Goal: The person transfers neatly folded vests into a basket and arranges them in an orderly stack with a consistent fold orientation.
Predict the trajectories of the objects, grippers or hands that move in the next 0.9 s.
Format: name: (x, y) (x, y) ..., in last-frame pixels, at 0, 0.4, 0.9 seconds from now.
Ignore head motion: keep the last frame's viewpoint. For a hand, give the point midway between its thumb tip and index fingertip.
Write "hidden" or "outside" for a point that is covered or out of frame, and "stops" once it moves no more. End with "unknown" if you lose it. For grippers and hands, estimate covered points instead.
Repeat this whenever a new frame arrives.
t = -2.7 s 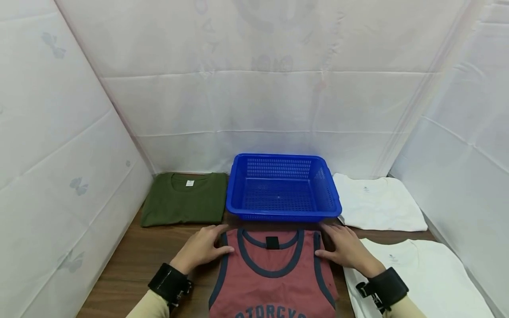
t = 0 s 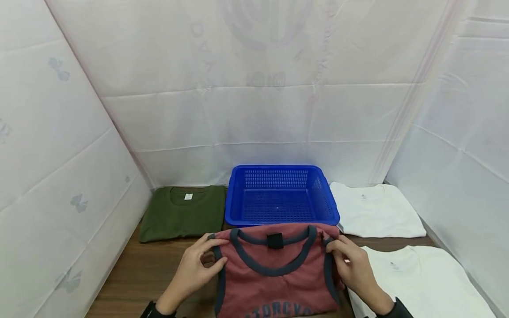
red tank top with dark trim: (277, 276) (276, 262) (278, 231)
left hand: (222, 251) (219, 248) (218, 226)
right hand: (323, 250) (326, 239) (326, 224)

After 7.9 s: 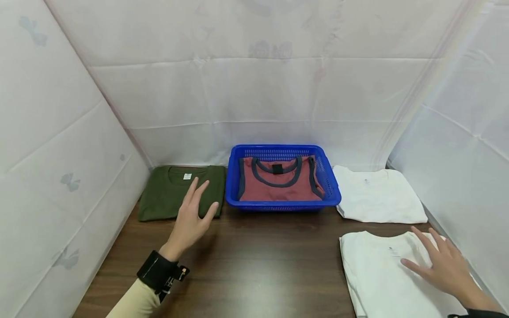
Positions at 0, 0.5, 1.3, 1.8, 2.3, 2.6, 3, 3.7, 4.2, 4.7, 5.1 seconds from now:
folded white shirt: (411, 276) (411, 277) (387, 271) (364, 269) (337, 262) (321, 260) (304, 259) (290, 257) stops
left hand: (205, 194) (202, 198) (198, 203) (195, 207) (195, 210) (194, 212) (195, 215) (218, 221) (230, 224) (234, 225) (234, 224)
right hand: (403, 242) (403, 251) (376, 246) (348, 246) (323, 240) (310, 238) (295, 237) (281, 236) (291, 237) (300, 241) (309, 238)

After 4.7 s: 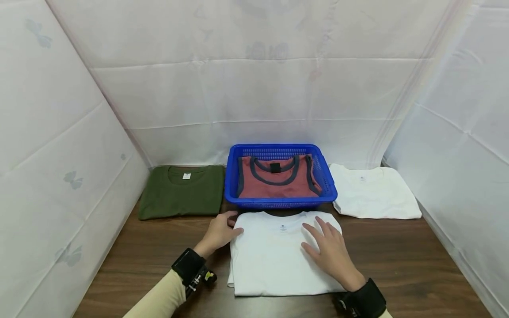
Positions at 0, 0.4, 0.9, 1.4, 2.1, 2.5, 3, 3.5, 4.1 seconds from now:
folded white shirt: (287, 254) (288, 254) (289, 254) (289, 254) (287, 254) (287, 254) (286, 255) (285, 251) (281, 236)
left hand: (233, 222) (233, 221) (240, 224) (242, 227) (238, 226) (233, 224) (231, 233) (230, 233) (222, 227)
right hand: (297, 236) (306, 233) (313, 231) (314, 228) (312, 231) (314, 236) (319, 239) (324, 239) (325, 232)

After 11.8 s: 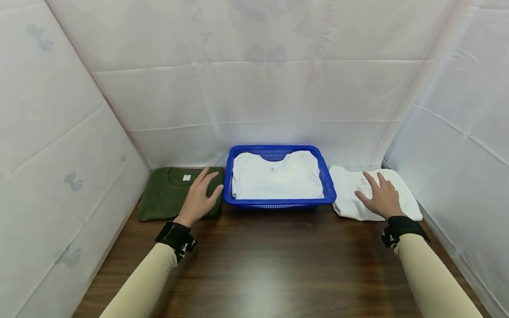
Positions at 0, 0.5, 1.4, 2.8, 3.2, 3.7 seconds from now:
folded white shirt: (375, 193) (373, 193) (374, 193) (379, 214) (380, 226) (381, 239)
left hand: (213, 180) (208, 187) (206, 185) (207, 189) (205, 190) (203, 192)
right hand: (354, 183) (355, 193) (351, 196) (356, 221) (358, 232) (358, 244)

